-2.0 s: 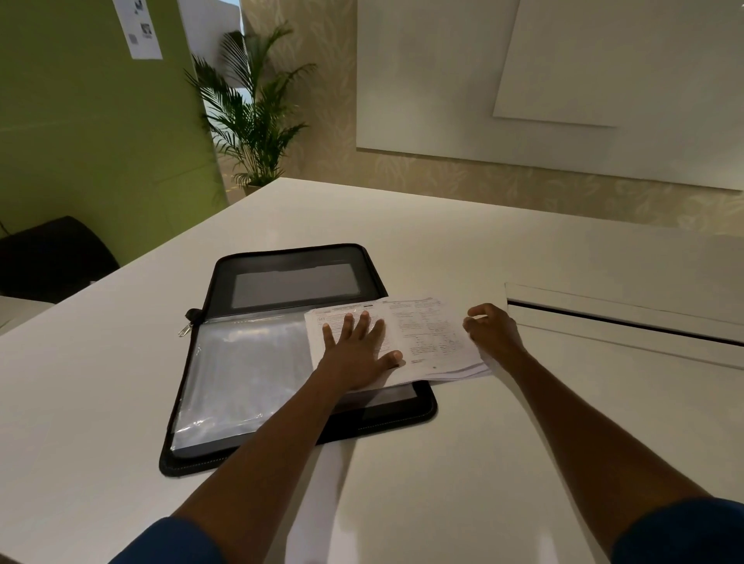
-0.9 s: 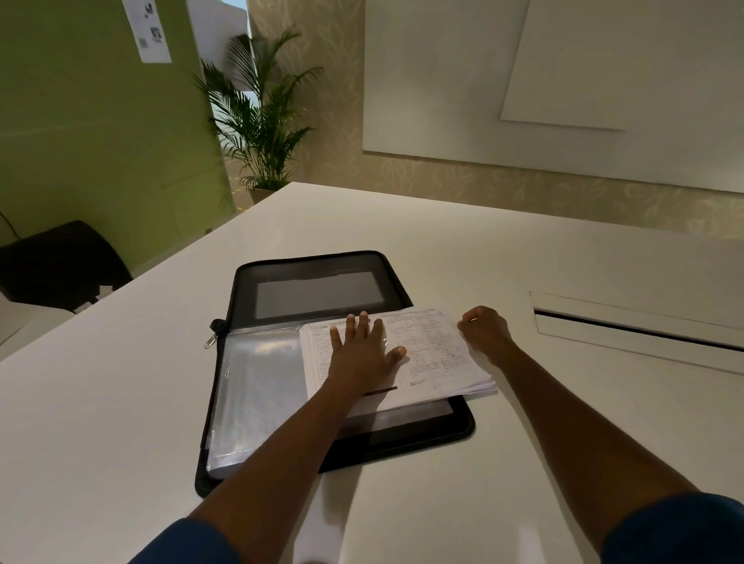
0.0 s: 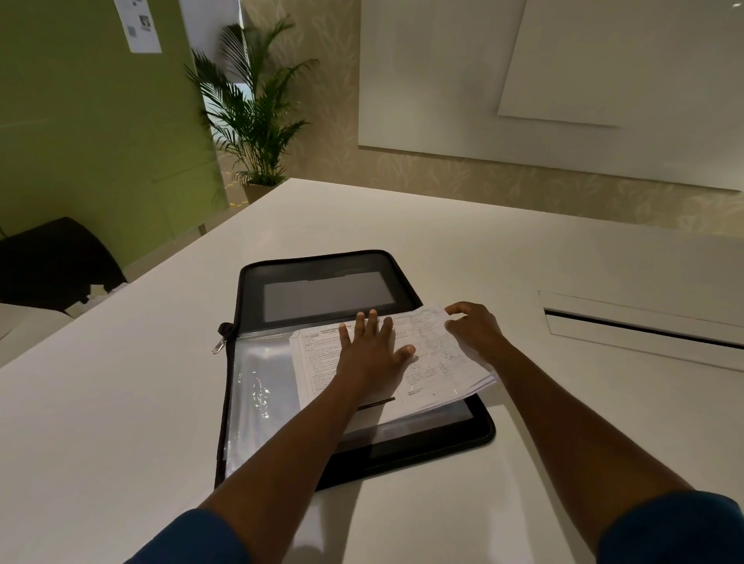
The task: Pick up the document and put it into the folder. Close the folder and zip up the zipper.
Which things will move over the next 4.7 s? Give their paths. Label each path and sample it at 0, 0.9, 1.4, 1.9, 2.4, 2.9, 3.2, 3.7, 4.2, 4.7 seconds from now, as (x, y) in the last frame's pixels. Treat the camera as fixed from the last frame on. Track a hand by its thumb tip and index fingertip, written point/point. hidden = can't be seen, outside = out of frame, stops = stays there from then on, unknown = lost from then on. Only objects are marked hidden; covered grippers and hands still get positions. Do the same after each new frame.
printed paper document: (388, 367) (369, 373) (353, 373) (345, 376) (342, 375) (345, 382) (345, 382) (345, 382) (344, 377) (353, 368)
maroon and black zippered folder: (339, 366) (339, 366) (340, 366) (340, 368) (336, 369) (333, 359) (333, 360) (325, 361) (325, 351) (331, 333)
left hand: (412, 345)/(389, 315) (408, 346)/(383, 315) (409, 347)/(383, 315) (407, 349)/(383, 317) (385, 347)/(368, 316) (287, 323)/(277, 315) (277, 322)/(254, 309) (276, 322)/(229, 294) (264, 316)/(234, 316) (263, 312)/(232, 304)
right hand: (450, 325)/(446, 316) (434, 330)/(432, 326) (419, 323)/(423, 332) (418, 325)/(418, 336) (422, 340)/(427, 333) (469, 370)/(465, 368) (469, 390)/(480, 385) (436, 394)/(466, 386) (442, 380)/(470, 370) (452, 353)/(471, 338)

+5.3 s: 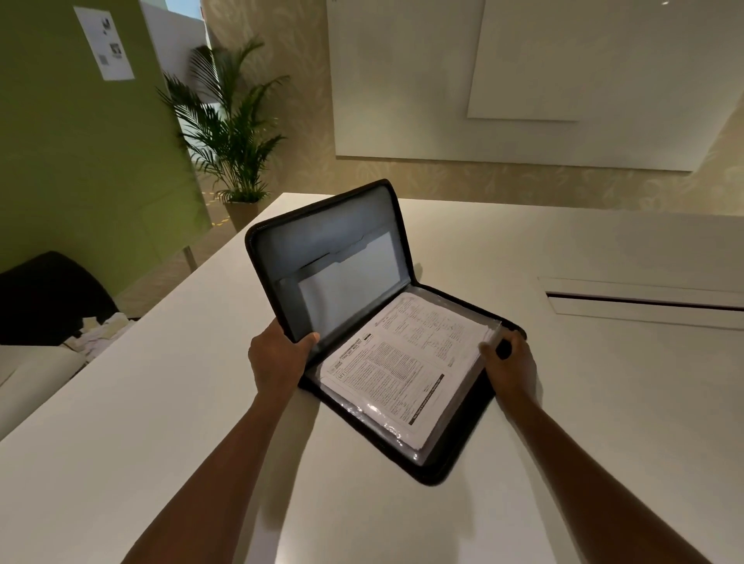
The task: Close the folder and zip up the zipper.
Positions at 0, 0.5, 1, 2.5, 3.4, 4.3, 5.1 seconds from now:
printed paper document: (403, 365) (424, 359) (469, 425) hidden hidden hidden hidden
maroon and black zippered folder: (379, 331) (422, 355) (458, 362) (453, 366) (447, 368) (445, 368) (453, 369)
left hand: (319, 333)/(292, 340) (351, 358)/(353, 357) (388, 398)/(400, 405) (374, 447)/(380, 404) (344, 443)/(356, 423) (355, 432)/(359, 432) (358, 417)/(364, 421)
right hand: (483, 344)/(495, 337) (491, 353)/(486, 348) (543, 353)/(501, 355) (496, 408)/(489, 391) (344, 450)/(357, 446) (378, 446)/(375, 450) (470, 460)/(463, 462)

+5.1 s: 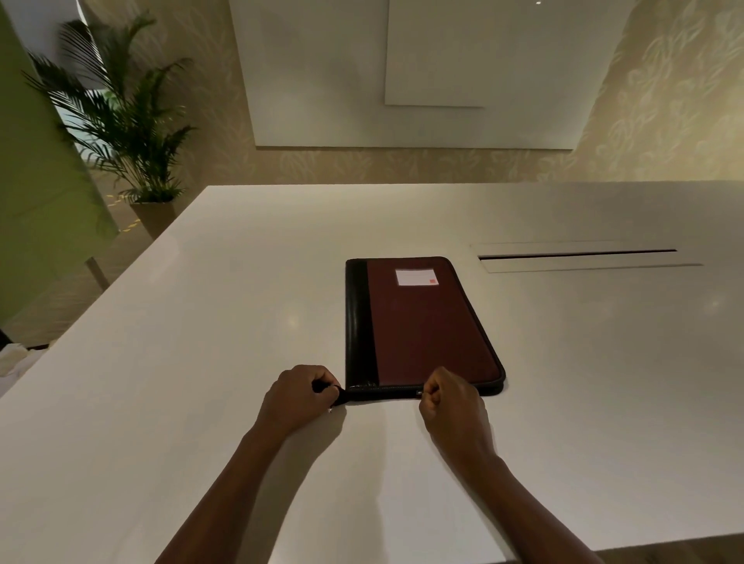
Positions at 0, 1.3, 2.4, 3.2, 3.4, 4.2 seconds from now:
left hand: (335, 385)/(341, 388) (409, 386)/(416, 355) (397, 314)/(378, 292) (395, 296)/(382, 276) stops
right hand: (441, 400)/(436, 402) (520, 384)/(516, 392) (504, 340)/(505, 351) (480, 299)/(476, 306) (474, 289)/(470, 294) (459, 259)/(451, 261)

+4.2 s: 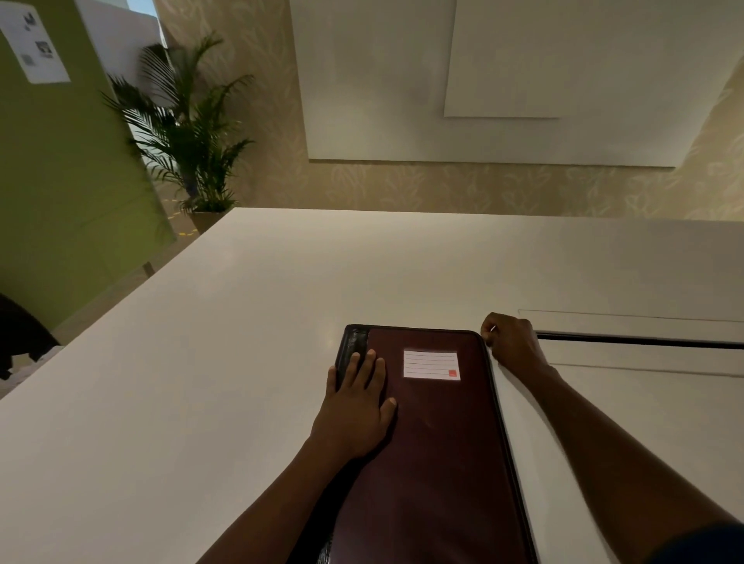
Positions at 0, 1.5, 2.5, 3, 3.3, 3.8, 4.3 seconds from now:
left hand: (390, 394)/(379, 354) (391, 360)/(359, 323) (388, 360)/(361, 324) (386, 386)/(370, 349) (385, 415)/(368, 372) (374, 458)/(356, 407) (380, 481)/(359, 424)
right hand: (499, 341)/(485, 343) (410, 316)/(408, 315) (371, 320)/(368, 325) (410, 357)/(414, 340) (414, 389)/(423, 362) (411, 445)/(425, 405) (405, 477)/(425, 429)

